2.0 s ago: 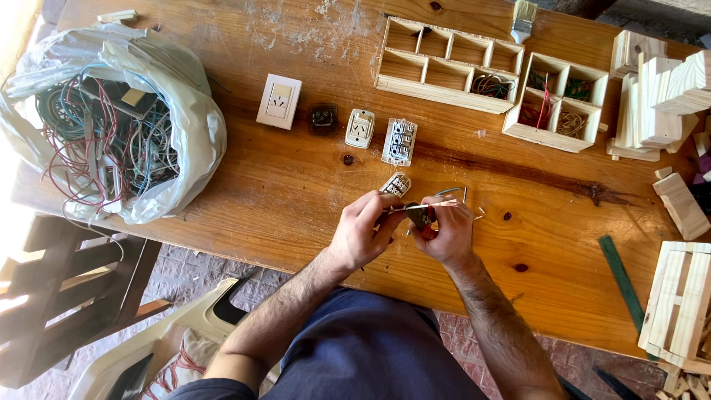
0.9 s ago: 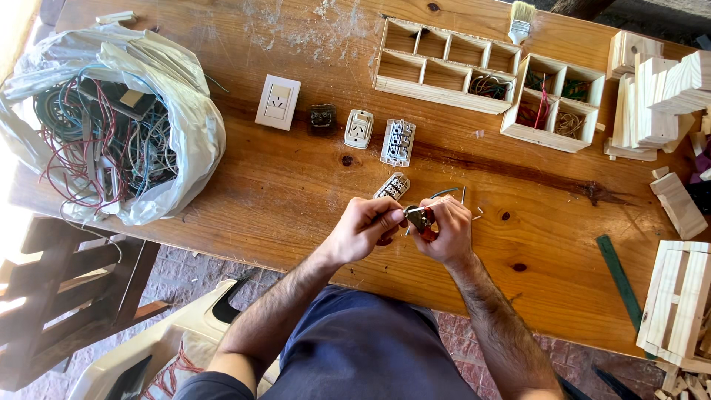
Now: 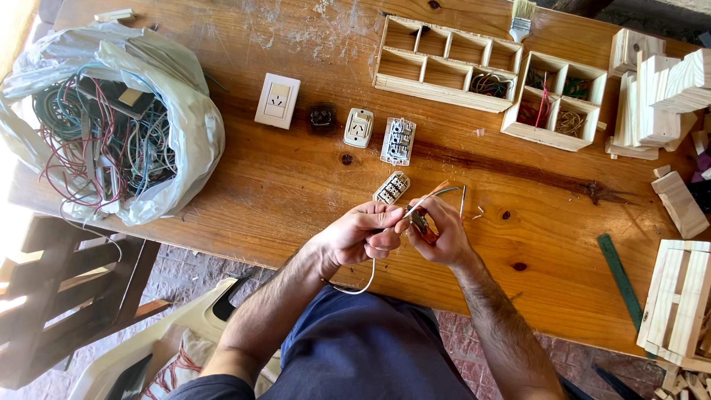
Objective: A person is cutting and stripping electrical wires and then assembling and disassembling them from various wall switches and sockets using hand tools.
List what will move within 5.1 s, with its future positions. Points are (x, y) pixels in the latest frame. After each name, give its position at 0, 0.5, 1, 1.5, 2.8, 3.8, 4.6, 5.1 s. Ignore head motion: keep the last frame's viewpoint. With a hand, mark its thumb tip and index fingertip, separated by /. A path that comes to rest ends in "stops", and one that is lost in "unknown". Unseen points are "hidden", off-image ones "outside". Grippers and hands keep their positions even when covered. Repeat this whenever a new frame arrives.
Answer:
red-handled cutters: (423, 226) (422, 231) (423, 226) (426, 222) (422, 211) (416, 193) (426, 191) (465, 195)
short white wire: (384, 231) (403, 204) (410, 204) (411, 200) (409, 199) (404, 198) (387, 200) (380, 193)
left hand: (399, 212)/(398, 230) (398, 206)/(404, 216) (407, 210)/(412, 211) (406, 206)/(411, 206) (403, 206)/(405, 206) (399, 202)/(405, 204) (380, 204)/(387, 211) (376, 199)/(386, 209)
right hand: (406, 223)/(411, 216) (416, 242)/(422, 229) (410, 230)/(410, 220) (408, 230)/(404, 222) (412, 223)/(404, 220) (418, 209)/(411, 206) (421, 203)/(423, 197) (455, 199)/(480, 192)

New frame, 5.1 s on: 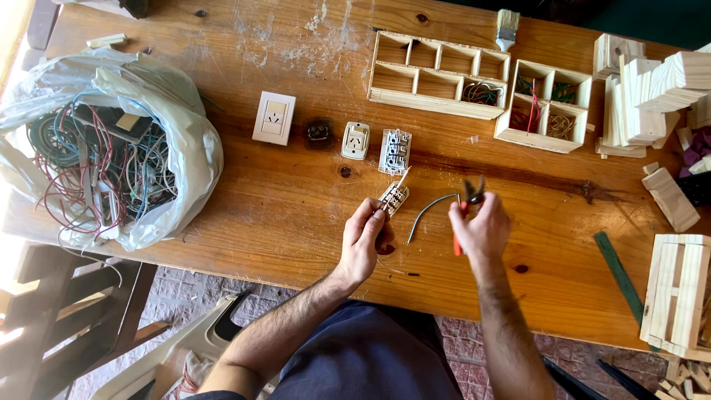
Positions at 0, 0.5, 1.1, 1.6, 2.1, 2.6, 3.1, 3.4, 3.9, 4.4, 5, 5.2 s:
red-handled cutters: (469, 204) (493, 194) (586, 202) stops
short white wire: (383, 206) (399, 206) (436, 206) (455, 201) (466, 202) (468, 206) (466, 195) (464, 189) (462, 200) (454, 217) (423, 213) (423, 215)
small piece of white insulation: hidden hidden hidden hidden hidden hidden (474, 166) (473, 171) (476, 171) (545, 123) (457, 171) (438, 150)
left hand: (380, 212)/(389, 221) (394, 209)/(402, 219) (431, 207)/(439, 216) (450, 207)/(458, 215) (458, 208)/(466, 217) (460, 212)/(469, 222) (460, 199)/(470, 208) (462, 195)/(468, 198) (455, 201)/(462, 208) (450, 220)/(456, 227) (421, 207)/(428, 207) (419, 204)/(426, 204)
right hand: (455, 206)/(479, 198) (471, 200)/(499, 188) (450, 189)/(443, 183) (470, 174)/(465, 180) (488, 167)/(482, 173) (492, 164)/(486, 169) (477, 175)/(465, 185) (470, 179)/(459, 183) (470, 179)/(463, 182) (537, 135)/(529, 137) (468, 177)/(464, 177) (454, 190)/(452, 192)

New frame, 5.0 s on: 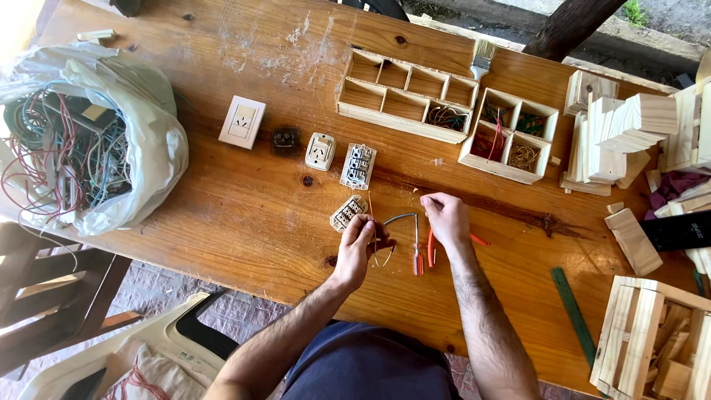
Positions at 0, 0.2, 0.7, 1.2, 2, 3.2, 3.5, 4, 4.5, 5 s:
short white wire: (372, 228) (373, 229) (362, 227) (355, 228) (350, 220) (373, 217) (356, 219) (340, 233) (363, 249) (355, 253)
rectangular white socket module: (358, 166) (358, 166) (358, 166) (358, 166) (358, 166) (358, 166) (358, 166) (353, 164) (376, 203) (381, 240)
small piece of white insulation: (416, 190) (393, 167) stops
left hand: (370, 222)/(378, 222) (370, 218)/(377, 219) (354, 207)/(360, 208) (339, 196)/(346, 198) (334, 186)/(339, 188) (382, 218)/(381, 211) (363, 221)/(365, 216) (344, 227)/(339, 219) (369, 244)/(366, 237) (361, 244)/(357, 240)
right hand: (426, 197)/(423, 196) (405, 207)/(405, 210) (369, 250)/(368, 261) (366, 264)/(363, 256) (373, 262)/(371, 256) (372, 240)/(375, 234) (380, 213)/(382, 207) (351, 184)/(365, 146) (372, 224)/(392, 192) (381, 266)/(393, 227)

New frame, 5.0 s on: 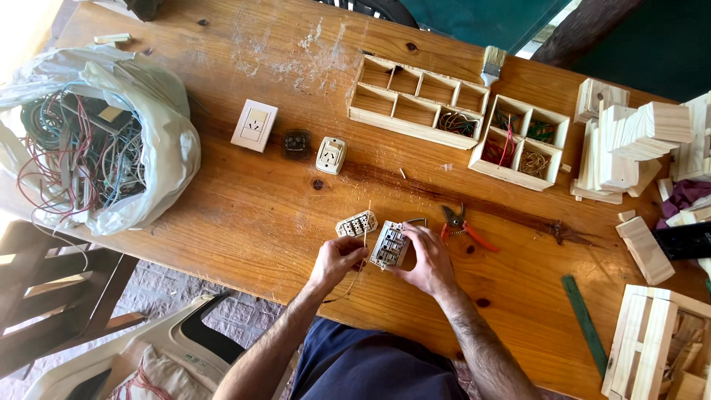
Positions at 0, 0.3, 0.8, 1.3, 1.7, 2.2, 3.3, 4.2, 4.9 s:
short white wire: (363, 259) (354, 261) (349, 259) (348, 247) (366, 243) (384, 263) (392, 262) stops
rectangular white socket module: (390, 246) (392, 190) (368, 165) stops
oval cream socket module: (357, 224) (357, 224) (357, 224) (366, 229) (389, 231) (398, 221) (403, 221) (407, 220) (406, 217)
left hand: (370, 250)/(366, 246) (359, 250)/(357, 245) (355, 250)/(353, 246) (357, 243)/(356, 242) (371, 243)/(370, 243) (392, 257)/(374, 236) (397, 270)/(387, 247) (391, 272)/(391, 261) (391, 268)/(385, 261)
right hand: (389, 272)/(402, 233) (384, 210)/(407, 180) (367, 196)/(374, 176) (376, 237)/(373, 217) (399, 232)/(399, 206) (410, 219)/(413, 201) (399, 214)/(407, 198) (408, 208)/(418, 196) (407, 208)/(417, 196)

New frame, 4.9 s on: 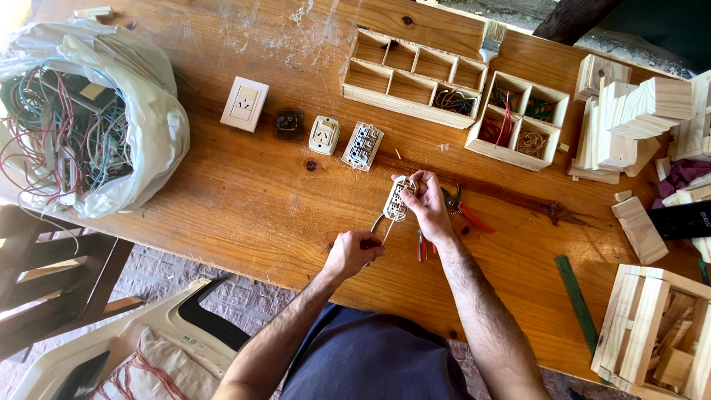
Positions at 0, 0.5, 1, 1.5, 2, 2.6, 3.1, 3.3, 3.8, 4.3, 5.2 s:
short white wire: (383, 242) (380, 243) (379, 243) (377, 244) (341, 242) (319, 220) (327, 211) (329, 211) (328, 213) (339, 210) (332, 214)
oval cream socket module: (399, 198) (397, 199) (396, 199) (396, 198) (358, 202) (338, 195) stops
left hand: (385, 250)/(379, 244) (390, 228)/(388, 221) (394, 229)/(392, 217) (389, 225)/(387, 218) (350, 223)/(349, 220) (329, 218)/(330, 215) (331, 213)/(333, 210) (329, 213)/(333, 208) (337, 215)/(341, 213) (346, 214)/(345, 209) (342, 224)/(341, 217)
right hand: (401, 190)/(411, 178) (399, 191)/(409, 179) (393, 192)/(404, 177) (395, 190)/(406, 176) (370, 191)/(372, 183) (360, 199)/(364, 181) (352, 205)/(349, 203) (355, 209)/(354, 208) (360, 212)/(354, 215) (361, 213)/(362, 215) (350, 213)/(346, 219)

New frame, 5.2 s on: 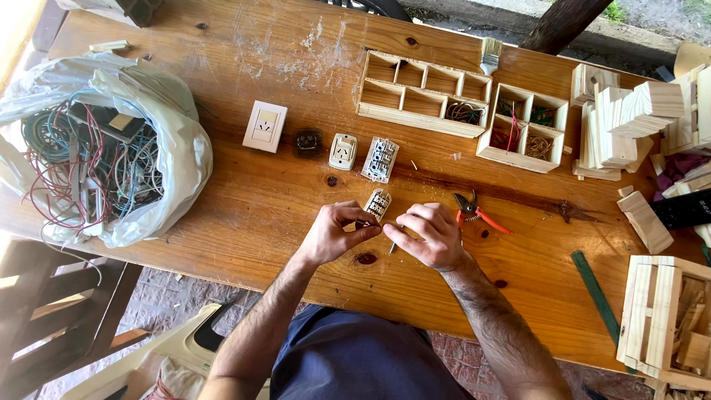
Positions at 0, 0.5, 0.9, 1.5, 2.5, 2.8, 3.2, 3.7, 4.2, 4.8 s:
short white wire: (372, 223) (372, 225) (372, 221) (371, 220) (372, 219) (371, 220) (318, 198) (366, 220) (369, 218) (311, 204)
left hand: (381, 232)/(379, 225) (380, 229)/(378, 220) (371, 222)/(370, 219) (371, 220)/(364, 219) (371, 220)/(369, 218) (371, 221)/(366, 220) (370, 219)/(362, 220) (368, 217)/(356, 218) (368, 222)/(366, 219) (368, 214)/(361, 215)

